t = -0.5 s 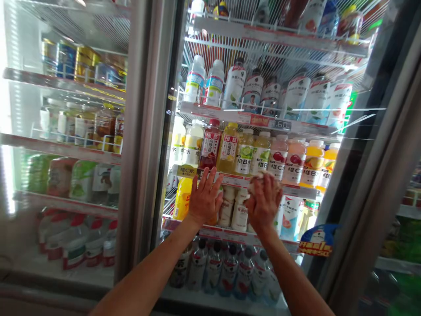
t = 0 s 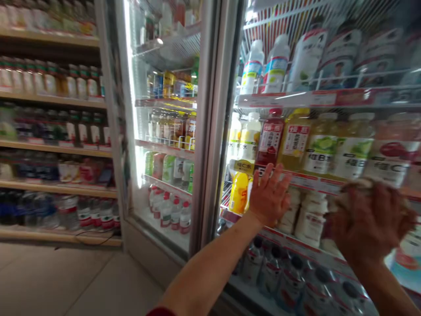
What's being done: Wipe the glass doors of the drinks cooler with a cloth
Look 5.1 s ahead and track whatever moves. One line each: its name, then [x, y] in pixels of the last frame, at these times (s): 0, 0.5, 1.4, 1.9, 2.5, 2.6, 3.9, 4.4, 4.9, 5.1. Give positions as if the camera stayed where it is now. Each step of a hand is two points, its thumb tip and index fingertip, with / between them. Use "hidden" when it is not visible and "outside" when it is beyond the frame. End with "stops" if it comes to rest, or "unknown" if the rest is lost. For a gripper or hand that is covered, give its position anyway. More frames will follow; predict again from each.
crumpled beige cloth: [365, 204] [317, 201] [278, 156] [292, 155] [243, 143] [249, 143] [326, 191] [283, 156] [296, 145] [348, 195]
left hand: [286, 194]/[289, 175] [280, 202]/[284, 183] [284, 170]/[293, 156] [295, 168]/[294, 145] [257, 156]/[257, 138] [266, 161]/[267, 142] [314, 204]/[337, 193] [288, 174]/[296, 156] [304, 166]/[313, 148] [336, 205]/[363, 198]
right hand: [364, 196]/[372, 183] [311, 203]/[310, 197] outside outside [418, 201]/outside [418, 200]/outside [420, 202]/outside stops

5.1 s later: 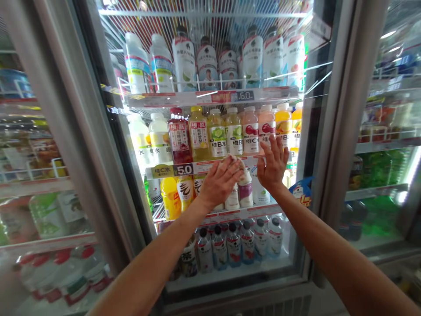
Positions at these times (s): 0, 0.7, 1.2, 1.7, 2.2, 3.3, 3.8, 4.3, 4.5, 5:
crumpled beige cloth: [232, 168] [190, 127] [181, 121] [197, 130] [190, 119] [200, 117] [209, 114] [193, 111] [234, 167] [213, 186]
left hand: [229, 178]/[239, 167] [207, 148]/[209, 131] [201, 141]/[203, 124] [211, 150]/[215, 134] [207, 139]/[208, 122] [217, 137]/[214, 118] [223, 136]/[224, 119] [209, 132]/[207, 114] [227, 176]/[238, 166] [206, 193]/[217, 185]

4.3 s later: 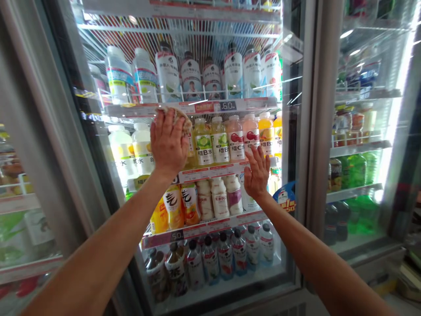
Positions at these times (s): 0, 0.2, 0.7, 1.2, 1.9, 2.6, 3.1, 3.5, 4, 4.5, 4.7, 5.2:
crumpled beige cloth: [173, 122] [218, 176] [198, 196] [199, 193] [167, 140] [194, 155] [257, 130] [278, 120] [240, 132] [216, 163] [265, 160] [244, 185]
left hand: [191, 142]/[189, 125] [211, 185]/[222, 174] [191, 204]/[201, 195] [194, 200]/[204, 190] [185, 162]/[187, 146] [174, 166]/[167, 144] [173, 157]/[160, 131] unknown
right hand: [247, 168]/[246, 151] [247, 168]/[245, 152] [246, 168]/[243, 153] [246, 168]/[243, 154] [247, 168]/[243, 153] [181, 167]/[182, 148] [246, 138]/[253, 122] [267, 125]/[268, 111] [238, 143]/[234, 129] [214, 173]/[209, 159] [257, 167]/[258, 153] [238, 193]/[237, 180]

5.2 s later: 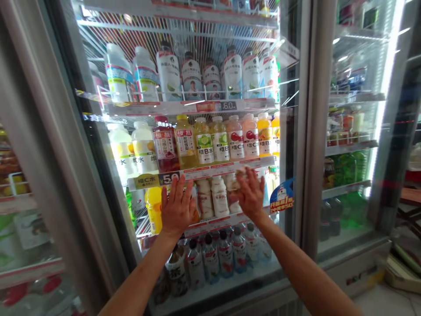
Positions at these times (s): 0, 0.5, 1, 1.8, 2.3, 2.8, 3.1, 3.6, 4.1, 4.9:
crumpled beige cloth: [245, 183] [225, 198] [220, 212] [251, 195] [249, 193] [163, 193] [136, 250] [175, 230] [201, 206] [237, 187]
left hand: [193, 196]/[193, 180] [193, 204]/[192, 189] [193, 215]/[194, 200] [160, 238]/[155, 224] [158, 241]/[153, 227] [118, 259]/[102, 244] [109, 266]/[95, 248] [138, 238]/[129, 220] [171, 201]/[163, 183] [173, 200]/[164, 184]
right hand: [239, 190]/[238, 177] [224, 210]/[221, 198] [218, 222]/[214, 210] [240, 205]/[244, 192] [238, 201]/[241, 187] [158, 215]/[146, 202] [137, 263]/[121, 259] [175, 235]/[161, 226] [201, 211]/[192, 201] [238, 193]/[235, 180]

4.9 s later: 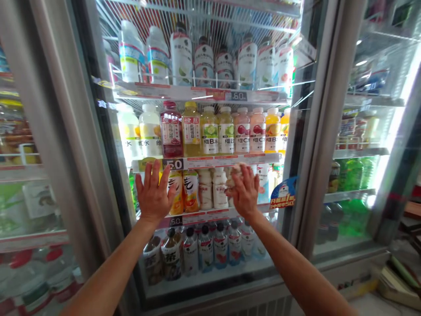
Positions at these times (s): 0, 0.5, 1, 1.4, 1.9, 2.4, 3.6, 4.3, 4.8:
crumpled beige cloth: [240, 178] [261, 164] [265, 148] [288, 140] [291, 132] [297, 117] [266, 79] [154, 73] [124, 95]
left hand: [175, 185]/[169, 166] [175, 185]/[169, 167] [174, 184]/[169, 167] [174, 185]/[169, 167] [163, 149]/[154, 125] [163, 143]/[153, 120] [147, 133]/[132, 107] [103, 103]/[83, 71] [71, 97]/[46, 58]
right hand: [240, 185]/[239, 171] [257, 171]/[259, 156] [259, 158]/[263, 141] [279, 146]/[286, 130] [283, 138]/[288, 124] [287, 123]/[292, 107] [253, 88]/[258, 66] [157, 99]/[142, 67] [128, 117]/[108, 94]

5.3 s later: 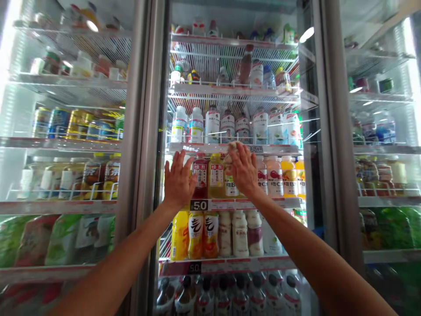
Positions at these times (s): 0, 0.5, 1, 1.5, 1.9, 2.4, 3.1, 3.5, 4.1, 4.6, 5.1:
crumpled beige cloth: [237, 154] [254, 177] [256, 185] [279, 189] [279, 194] [302, 205] [268, 217] [292, 217] [273, 227] [261, 215] [228, 227]
left hand: [195, 174]/[193, 159] [212, 191]/[211, 174] [213, 192]/[211, 175] [215, 207]/[216, 191] [216, 207]/[217, 190] [215, 208]/[216, 192] [220, 225]/[222, 209] [220, 225]/[221, 209] [220, 226]/[222, 209] [220, 226]/[222, 210] [193, 239]/[193, 223]
right hand: [231, 168]/[226, 153] [251, 188]/[247, 174] [256, 194]/[253, 179] [278, 198]/[279, 183] [283, 200]/[288, 186] [294, 211]/[301, 197] [263, 226]/[264, 211] [284, 225]/[290, 211] [268, 238]/[271, 223] [255, 230]/[257, 214] [227, 241]/[222, 228]

